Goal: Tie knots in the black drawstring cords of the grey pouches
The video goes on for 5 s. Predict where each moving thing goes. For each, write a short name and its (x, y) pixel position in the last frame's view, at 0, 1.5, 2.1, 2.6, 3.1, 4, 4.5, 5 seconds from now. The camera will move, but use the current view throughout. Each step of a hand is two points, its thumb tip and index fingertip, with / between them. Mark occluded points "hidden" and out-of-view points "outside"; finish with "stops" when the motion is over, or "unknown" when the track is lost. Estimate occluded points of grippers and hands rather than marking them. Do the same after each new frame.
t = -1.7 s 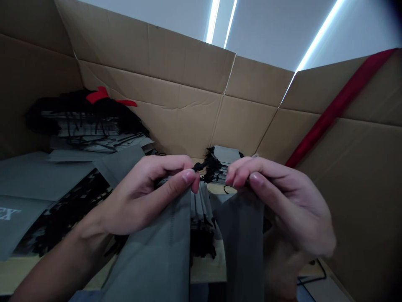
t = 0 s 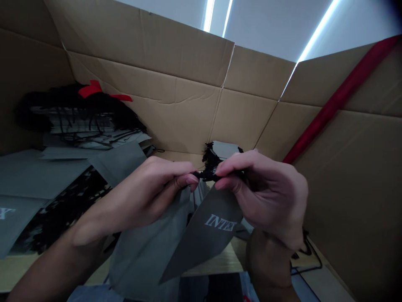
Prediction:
grey INTEX drawstring pouch: (207, 231) (202, 228) (201, 227) (201, 233) (200, 226) (199, 225) (194, 244) (194, 267)
grey INTEX drawstring pouch: (148, 252) (161, 237) (158, 241) (159, 245) (156, 240) (157, 242) (146, 251) (152, 255)
left hand: (195, 178)/(183, 198) (202, 181)/(204, 179) (195, 196)/(198, 189) (192, 194)/(194, 197) (196, 190)/(190, 191) (189, 205)/(202, 206) (193, 193)/(173, 203) (202, 197)/(157, 204)
right hand: (212, 176)/(217, 180) (211, 177)/(212, 176) (210, 182)/(208, 183) (207, 185)/(207, 185) (204, 181)/(208, 181) (209, 186)/(205, 187) (199, 191)/(202, 193) (193, 193)/(195, 196)

